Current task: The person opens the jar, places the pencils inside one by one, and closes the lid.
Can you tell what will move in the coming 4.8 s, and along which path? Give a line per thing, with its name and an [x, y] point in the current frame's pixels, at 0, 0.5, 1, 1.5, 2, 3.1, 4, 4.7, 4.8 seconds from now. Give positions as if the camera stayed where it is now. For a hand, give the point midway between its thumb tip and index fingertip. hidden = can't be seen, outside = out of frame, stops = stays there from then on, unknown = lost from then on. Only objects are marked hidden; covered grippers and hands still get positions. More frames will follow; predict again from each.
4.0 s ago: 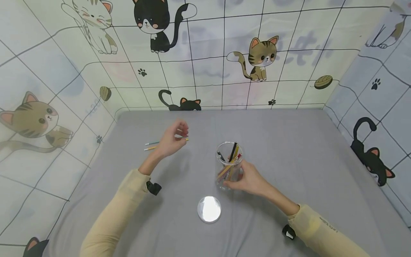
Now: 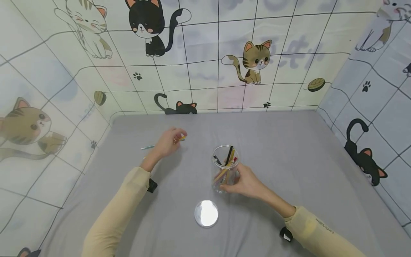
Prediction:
yellow pencil: [168, 145] [181, 136] [192, 126] [201, 122] [203, 120] [221, 146] [224, 157] stops
left hand: [184, 139] [191, 132] [197, 124] [204, 121] [207, 119] [218, 136] [218, 141] [199, 137] [197, 137]

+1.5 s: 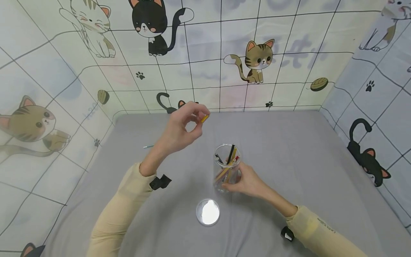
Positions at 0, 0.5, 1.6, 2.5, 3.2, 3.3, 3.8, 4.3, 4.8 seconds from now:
yellow pencil: [203, 121] [205, 119] [222, 145] [226, 156] stops
left hand: [206, 120] [209, 118] [220, 135] [220, 140] [201, 136] [199, 136] [188, 136] [184, 136] [182, 135]

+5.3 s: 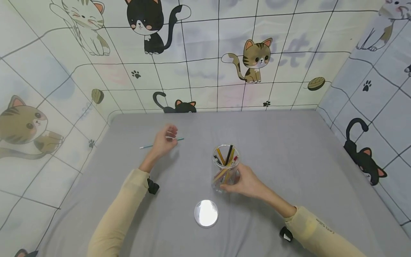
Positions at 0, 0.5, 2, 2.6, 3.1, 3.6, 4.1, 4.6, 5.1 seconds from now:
teal pencil: [162, 143] [162, 143] [162, 143] [162, 145] [161, 143] [163, 141] [172, 139] [179, 135] [184, 134]
left hand: [178, 136] [180, 136] [182, 138] [182, 143] [181, 139] [183, 135] [190, 133] [194, 131] [199, 128]

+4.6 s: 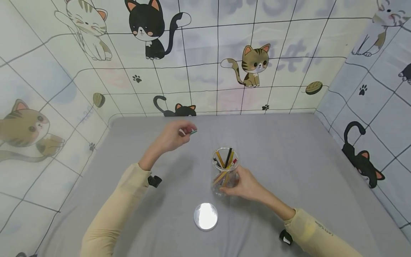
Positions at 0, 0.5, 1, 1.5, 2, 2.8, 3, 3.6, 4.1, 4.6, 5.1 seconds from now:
teal pencil: [180, 138] [184, 136] [187, 138] [192, 136] [204, 131] [229, 131] [233, 131] [240, 141] [240, 155] [235, 162] hidden
left hand: [194, 134] [199, 131] [202, 127] [208, 124] [219, 120] [242, 114] [246, 114] [256, 123] [258, 139] [251, 149] [241, 156]

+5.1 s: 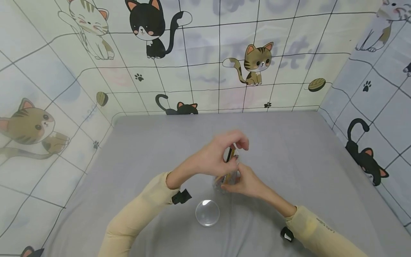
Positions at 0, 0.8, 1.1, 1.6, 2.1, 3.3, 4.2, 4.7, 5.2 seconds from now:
clear round jar lid: [207, 213] [207, 213] [207, 213] [207, 213] [207, 213] [207, 213] [208, 212] [207, 206] [202, 193]
left hand: [242, 153] [211, 152] [207, 161] [208, 175] [211, 188] [216, 205] [217, 214] [215, 209] [211, 193]

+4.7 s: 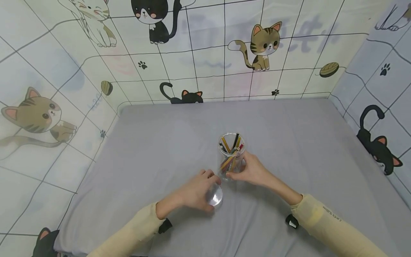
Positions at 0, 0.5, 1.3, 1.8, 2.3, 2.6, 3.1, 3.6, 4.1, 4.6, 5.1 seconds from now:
clear round jar lid: [211, 195] [206, 182] [204, 163] [209, 155] [227, 147] [230, 145] [235, 143] stops
left hand: [219, 197] [215, 182] [212, 164] [217, 155] [233, 149] [235, 146] [243, 145] [243, 145] [244, 144] [244, 144] [243, 148]

